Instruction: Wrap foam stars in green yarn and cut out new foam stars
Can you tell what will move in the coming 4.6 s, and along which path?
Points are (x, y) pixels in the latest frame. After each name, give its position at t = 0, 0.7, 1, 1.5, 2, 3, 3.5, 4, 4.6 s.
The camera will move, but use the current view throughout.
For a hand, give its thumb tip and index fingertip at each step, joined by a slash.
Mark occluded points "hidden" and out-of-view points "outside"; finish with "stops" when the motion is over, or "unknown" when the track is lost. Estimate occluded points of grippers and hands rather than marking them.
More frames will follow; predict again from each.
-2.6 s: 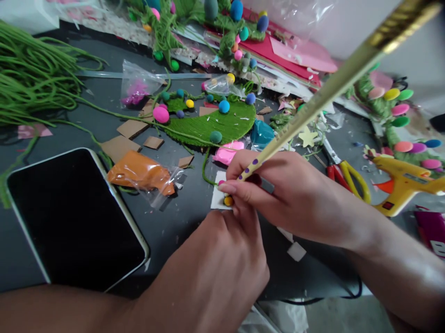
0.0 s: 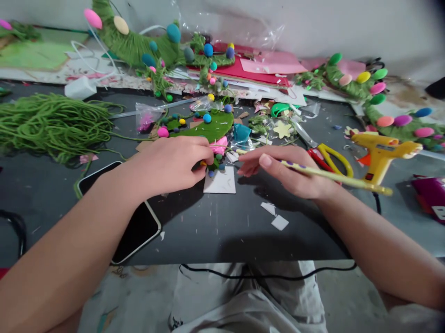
yellow pencil with purple dots: (320, 173) (287, 186) (314, 158) (312, 153) (302, 164) (307, 164) stops
white foam square: (220, 181) (244, 183) (242, 184) (250, 183) stops
green yarn-wrapped star with colored balls: (214, 165) (199, 162) stops
right hand: (257, 161)/(240, 163) (256, 193)/(249, 171) (274, 151)/(253, 163) (265, 148)/(267, 159) (248, 176)/(261, 176) stops

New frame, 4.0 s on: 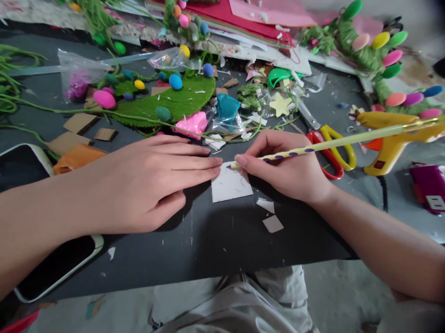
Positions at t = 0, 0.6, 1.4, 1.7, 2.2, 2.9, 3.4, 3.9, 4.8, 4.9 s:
yellow pencil with purple dots: (321, 146) (320, 149) (313, 123) (312, 123) (318, 124) (319, 124) (321, 127) (337, 144) (318, 199) (320, 194)
white foam square: (231, 182) (231, 182) (231, 182) (231, 182) (231, 182) (231, 182) (231, 182) (231, 182) (219, 172) (219, 171)
left hand: (186, 183)/(224, 171) (185, 182)/(224, 173) (187, 184)/(224, 171) (186, 183)/(223, 170) (186, 183)/(224, 171) (188, 186)/(224, 171) (189, 186)/(224, 173) (188, 183)/(219, 168) (190, 171)/(210, 178) (193, 178)/(214, 178)
right hand: (229, 170)/(249, 169) (230, 168)/(249, 168) (228, 152)/(253, 162) (229, 152)/(253, 161) (228, 152)/(253, 161) (229, 151)/(254, 160) (229, 153)/(253, 160) (255, 127)/(240, 139) (231, 177)/(228, 166) (235, 174)/(229, 165)

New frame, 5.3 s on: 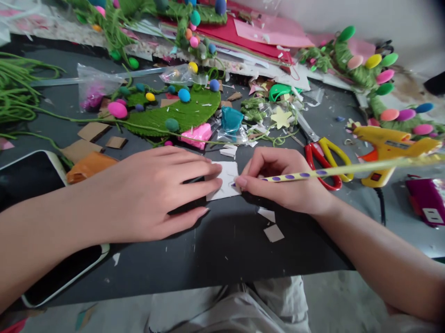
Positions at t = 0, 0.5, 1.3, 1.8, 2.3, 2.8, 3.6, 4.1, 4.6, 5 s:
yellow pencil with purple dots: (327, 172) (312, 169) (311, 168) (312, 167) (313, 172) (305, 165) (305, 164) (322, 165) (318, 168) (330, 163)
left hand: (204, 202)/(221, 188) (205, 206)/(221, 192) (205, 207)/(221, 190) (205, 206)/(221, 190) (203, 191)/(222, 184) (205, 191)/(223, 183) (205, 192)/(222, 183) (206, 193)/(222, 183) (202, 192)/(222, 184) (206, 199)/(224, 189)
right hand: (232, 189)/(253, 183) (228, 186)/(249, 187) (229, 182)/(248, 188) (226, 184)/(248, 189) (222, 193)/(245, 190) (217, 189)/(240, 193) (217, 189)/(239, 193) (230, 179)/(251, 188) (231, 182)/(248, 192) (235, 160)/(254, 168)

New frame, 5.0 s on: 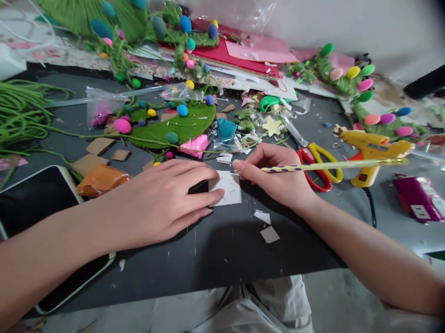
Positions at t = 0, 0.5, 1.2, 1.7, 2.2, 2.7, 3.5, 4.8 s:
yellow pencil with purple dots: (313, 167) (301, 157) (301, 159) (305, 173) (301, 169) (301, 168) (316, 162) (301, 162)
left hand: (205, 205)/(221, 194) (204, 214)/(223, 199) (204, 215)/(224, 199) (207, 219)/(226, 198) (205, 219)/(226, 199) (205, 218)/(226, 199) (200, 208)/(221, 199) (202, 217)/(221, 200)
right hand: (230, 167)/(248, 174) (229, 170)/(247, 178) (230, 171)/(246, 178) (227, 176)/(244, 179) (227, 175)/(242, 180) (229, 174)/(241, 180) (238, 164)/(254, 172) (227, 180)/(244, 181)

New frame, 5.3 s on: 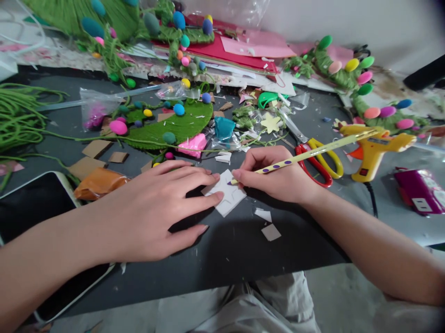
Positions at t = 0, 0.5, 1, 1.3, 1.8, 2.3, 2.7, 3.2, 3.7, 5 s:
yellow pencil with purple dots: (300, 158) (300, 167) (298, 167) (298, 167) (300, 169) (305, 175) (312, 188) (306, 171) (297, 163) (304, 164)
white foam square: (225, 192) (225, 192) (225, 192) (225, 192) (225, 192) (222, 195) (220, 198) (218, 199) (218, 198) (222, 196)
left hand: (202, 219)/(222, 200) (204, 222)/(221, 200) (206, 224)/(221, 200) (205, 224)/(220, 200) (206, 224)/(221, 200) (194, 216)/(221, 200) (192, 209)/(217, 196) (201, 212)/(218, 200) (198, 214)/(216, 202) (201, 216)/(223, 198)
right hand: (227, 178)/(245, 180) (220, 179)/(240, 180) (221, 180)/(239, 182) (224, 179)/(240, 183) (223, 181)/(240, 183) (230, 171)/(242, 173) (233, 182)/(244, 186) (225, 184)/(243, 181) (222, 182)/(242, 182) (227, 168)/(247, 171)

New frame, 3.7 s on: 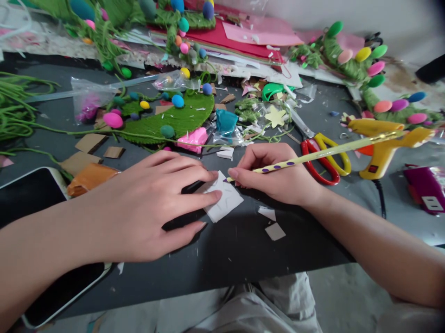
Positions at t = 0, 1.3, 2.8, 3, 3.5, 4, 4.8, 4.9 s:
yellow pencil with purple dots: (306, 158) (315, 159) (311, 164) (309, 165) (315, 165) (315, 164) (315, 172) (318, 166)
small white tapered foam scrap: (267, 213) (267, 213) (267, 213) (267, 213) (261, 208) (260, 208) (250, 217) (249, 216)
right hand: (224, 179)/(245, 179) (230, 163)/(250, 168) (226, 176)/(243, 176) (225, 178)/(242, 177) (231, 173)/(244, 176) (231, 172)/(244, 177) (232, 179)/(244, 172) (232, 181)/(244, 174)

